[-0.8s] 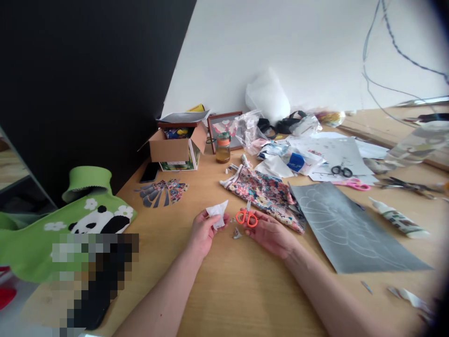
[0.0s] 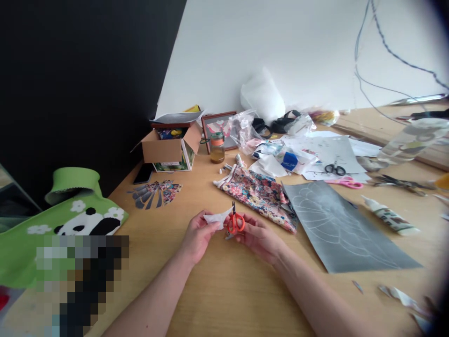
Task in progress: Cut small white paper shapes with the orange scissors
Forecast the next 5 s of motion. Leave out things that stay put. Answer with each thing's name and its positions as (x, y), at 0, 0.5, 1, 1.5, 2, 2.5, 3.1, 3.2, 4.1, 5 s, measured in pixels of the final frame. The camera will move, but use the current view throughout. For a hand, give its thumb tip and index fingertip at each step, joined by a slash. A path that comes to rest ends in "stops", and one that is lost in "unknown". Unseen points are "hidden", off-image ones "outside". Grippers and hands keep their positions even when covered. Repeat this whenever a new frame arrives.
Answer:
orange scissors: (234, 221) (232, 224) (236, 222) (227, 232) (226, 233) (222, 240) stops
small white paper shape: (217, 219) (204, 210) (208, 214) stops
left hand: (222, 224)/(215, 219) (209, 212)/(205, 208) (213, 216)/(209, 211) (212, 216)/(207, 210) (210, 214)/(205, 209) (211, 215)/(205, 209) (213, 218)/(206, 209) (213, 218)/(206, 209) (214, 219)/(207, 211) (215, 220)/(206, 213)
right hand: (240, 223)/(232, 217) (235, 228)/(230, 219) (236, 222)/(228, 218) (220, 238)/(226, 236) (219, 237)/(226, 241) (215, 243)/(224, 249) (215, 240)/(224, 248) (216, 241)/(224, 249) (216, 241)/(226, 251) (216, 244)/(223, 252)

